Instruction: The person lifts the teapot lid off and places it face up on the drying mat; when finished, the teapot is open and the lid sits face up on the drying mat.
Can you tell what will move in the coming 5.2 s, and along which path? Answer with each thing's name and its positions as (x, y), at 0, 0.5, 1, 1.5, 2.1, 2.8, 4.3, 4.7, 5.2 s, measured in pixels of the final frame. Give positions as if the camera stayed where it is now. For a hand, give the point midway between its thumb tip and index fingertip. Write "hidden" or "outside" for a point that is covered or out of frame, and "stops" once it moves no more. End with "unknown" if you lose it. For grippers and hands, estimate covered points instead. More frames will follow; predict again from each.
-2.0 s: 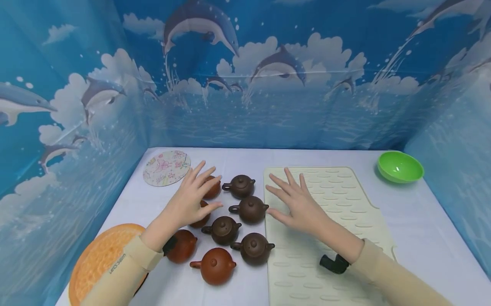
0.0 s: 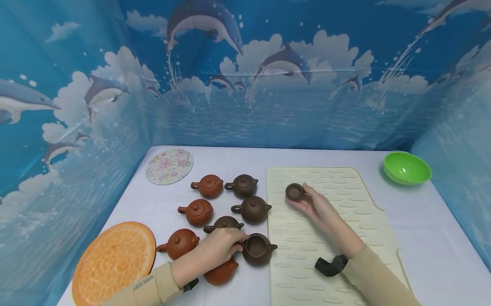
dark brown teapot lid: (254, 205) (254, 205) (254, 205) (254, 205) (254, 205) (254, 205) (295, 207) (300, 212) (304, 213)
left hand: (253, 244) (253, 243) (253, 244) (252, 245) (256, 247) (249, 206) stops
right hand: (305, 186) (299, 183) (302, 183) (306, 183) (311, 186) (264, 203) (306, 199) (307, 205) (314, 202)

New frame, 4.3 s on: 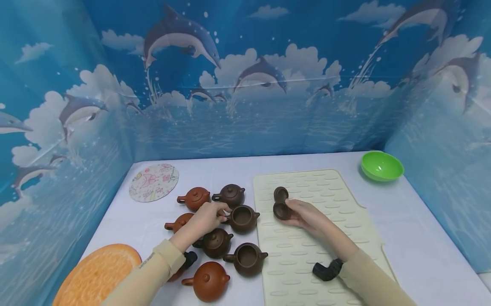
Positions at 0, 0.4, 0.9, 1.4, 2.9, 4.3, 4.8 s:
dark brown teapot lid: (282, 211) (286, 216) (290, 216) stops
dark brown teapot lid: (232, 190) (232, 190) (232, 190) (232, 190) (233, 191) (296, 238) (296, 241)
left hand: (236, 216) (236, 216) (236, 215) (229, 199) (227, 194) stops
right hand: (291, 202) (292, 208) (299, 205) (292, 195) (239, 189) (302, 235) (304, 230)

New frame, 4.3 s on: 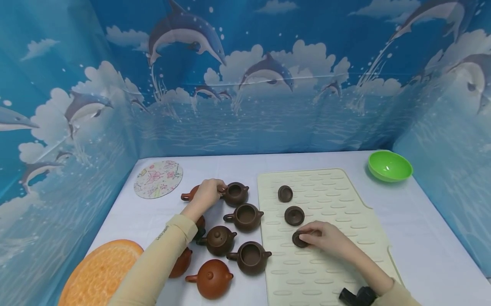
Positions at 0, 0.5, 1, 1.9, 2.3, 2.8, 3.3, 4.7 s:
dark brown teapot lid: (219, 236) (219, 236) (219, 236) (218, 238) (219, 238) (233, 217) (297, 183) (313, 198)
left hand: (231, 191) (231, 190) (225, 200) (216, 237) stops
right hand: (306, 235) (308, 230) (281, 216) (222, 236) (224, 237) (244, 213) (305, 180) (325, 189)

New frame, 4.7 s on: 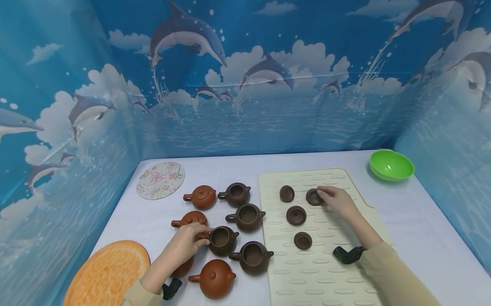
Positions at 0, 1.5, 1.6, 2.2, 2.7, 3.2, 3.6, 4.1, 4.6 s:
red clay teapot lid: (215, 276) (215, 276) (215, 276) (215, 275) (243, 247) (315, 213) (329, 217) (328, 222) (330, 223)
left hand: (219, 237) (212, 277) (212, 277) (212, 278) (212, 278) (212, 278) (212, 277) (211, 278) (205, 266)
right hand: (326, 189) (229, 275) (225, 280) (220, 277) (253, 241) (325, 207) (338, 210) (335, 214) (339, 207)

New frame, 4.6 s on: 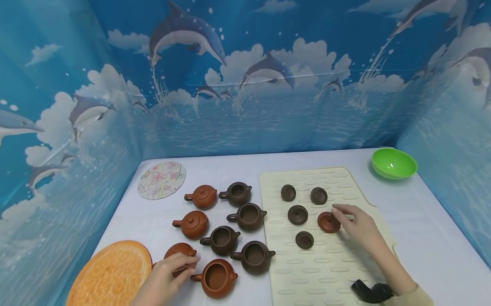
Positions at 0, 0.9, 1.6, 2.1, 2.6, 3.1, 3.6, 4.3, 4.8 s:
red clay teapot lid: (178, 252) (178, 252) (174, 258) (190, 243) (288, 224) (336, 238) (344, 248) stops
left hand: (205, 266) (174, 258) (172, 260) (173, 261) (173, 260) (173, 260) (173, 260) (173, 259) (173, 233)
right hand: (340, 207) (185, 250) (182, 261) (201, 240) (298, 219) (342, 229) (348, 238) (350, 240) (330, 215)

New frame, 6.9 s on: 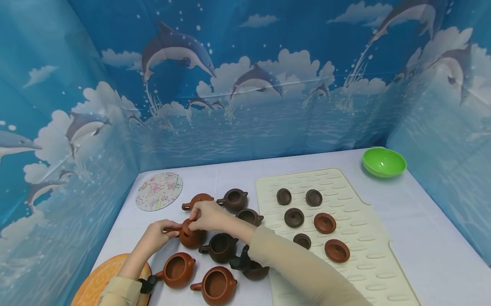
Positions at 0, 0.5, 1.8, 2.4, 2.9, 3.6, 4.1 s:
red clay teapot lid: (189, 228) (250, 198) (332, 196) stops
left hand: (188, 231) (187, 231) (187, 229) (188, 225) (191, 198) (198, 201) (199, 202)
right hand: (200, 224) (260, 194) (341, 190) (324, 180) (238, 186) (204, 201) (207, 197)

